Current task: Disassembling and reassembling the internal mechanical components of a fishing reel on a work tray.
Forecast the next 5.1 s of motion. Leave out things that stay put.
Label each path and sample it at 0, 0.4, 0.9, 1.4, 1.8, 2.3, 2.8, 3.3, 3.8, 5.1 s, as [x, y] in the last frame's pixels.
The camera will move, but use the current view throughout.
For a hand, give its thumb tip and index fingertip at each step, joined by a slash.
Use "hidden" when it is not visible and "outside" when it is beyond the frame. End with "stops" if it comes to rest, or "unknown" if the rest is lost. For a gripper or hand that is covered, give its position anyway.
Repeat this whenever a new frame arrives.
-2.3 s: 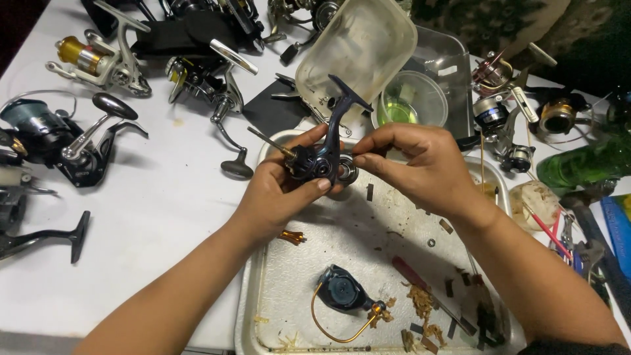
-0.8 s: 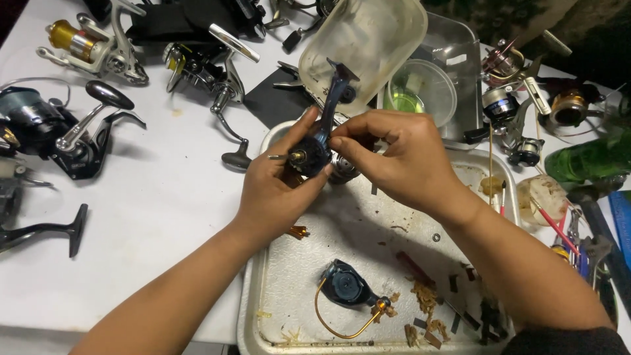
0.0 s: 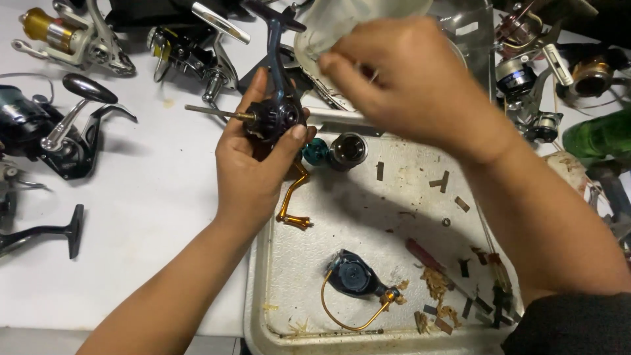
dark blue fishing reel body: [278, 116] [276, 113] [280, 115] [286, 117] [311, 142] [312, 145] [307, 143] [272, 115] [278, 119] [278, 118]
left hand: [302, 131]/[262, 75] [298, 127]/[259, 73] [300, 127]/[266, 75] [306, 132]/[277, 80] [325, 163]/[309, 96] [327, 166]/[310, 95] [315, 160]/[297, 93] [296, 124]/[279, 97] [304, 126]/[269, 83] [302, 126]/[269, 82]
right hand: [324, 55]/[341, 93] [352, 54]/[343, 52] [320, 61]/[321, 58] [330, 55]/[335, 54] [327, 144]/[330, 132] [328, 147]/[331, 135] [319, 130]/[327, 133] [372, 38]/[365, 34] [349, 73]/[346, 74] [339, 68]/[354, 73]

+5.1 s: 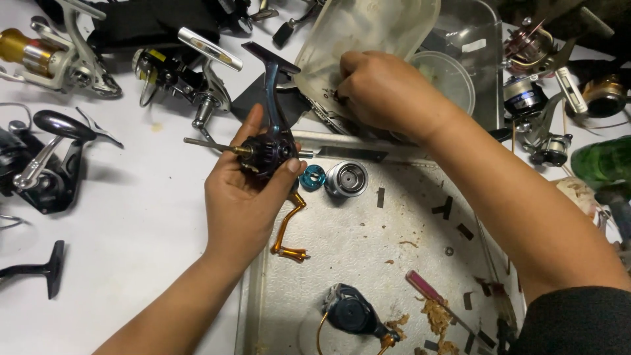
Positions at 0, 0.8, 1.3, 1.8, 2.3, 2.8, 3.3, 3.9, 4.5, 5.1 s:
dark blue fishing reel body: [272, 152] [270, 151] [271, 151] [279, 152] [317, 175] [328, 183] [330, 185] [329, 184] [331, 190] [328, 183]
tiny metal screw: hidden hidden hidden hidden [367, 211] [353, 213] [352, 209] stops
left hand: [297, 163]/[262, 112] [295, 164]/[287, 142] [296, 164]/[269, 119] [302, 170]/[270, 113] [324, 195]/[315, 136] [324, 210]/[323, 140] [323, 209]/[323, 140] [325, 215]/[322, 143] [326, 221]/[324, 142] [321, 209]/[320, 138]
right hand: [339, 89]/[355, 94] [345, 89]/[354, 81] [343, 94]/[353, 98] [365, 96]/[361, 90] [370, 213]/[374, 207] [357, 219]/[360, 213] [358, 211]/[361, 205] [354, 209]/[353, 210] stops

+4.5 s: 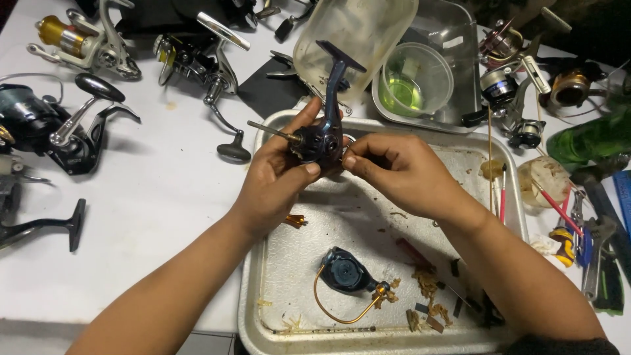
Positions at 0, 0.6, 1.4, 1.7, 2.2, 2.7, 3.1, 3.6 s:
dark blue fishing reel body: [323, 142] [321, 140] [316, 136] stops
tiny metal screw: [342, 158] [339, 159] [358, 153] [361, 155] [354, 154] [347, 154] [340, 153] hidden
left hand: [319, 166]/[317, 103] [315, 159]/[314, 104] [304, 149]/[309, 103] [306, 149]/[311, 102] [307, 149]/[310, 102] [307, 150]/[312, 104] [298, 142]/[312, 105] [301, 144]/[310, 104]
right hand: [345, 160]/[338, 165] [341, 160]/[341, 166] [375, 166]/[362, 150] [379, 163]/[365, 153] [364, 180]/[358, 148] [363, 173]/[356, 163] [346, 156]/[342, 142] [315, 155]/[313, 139]

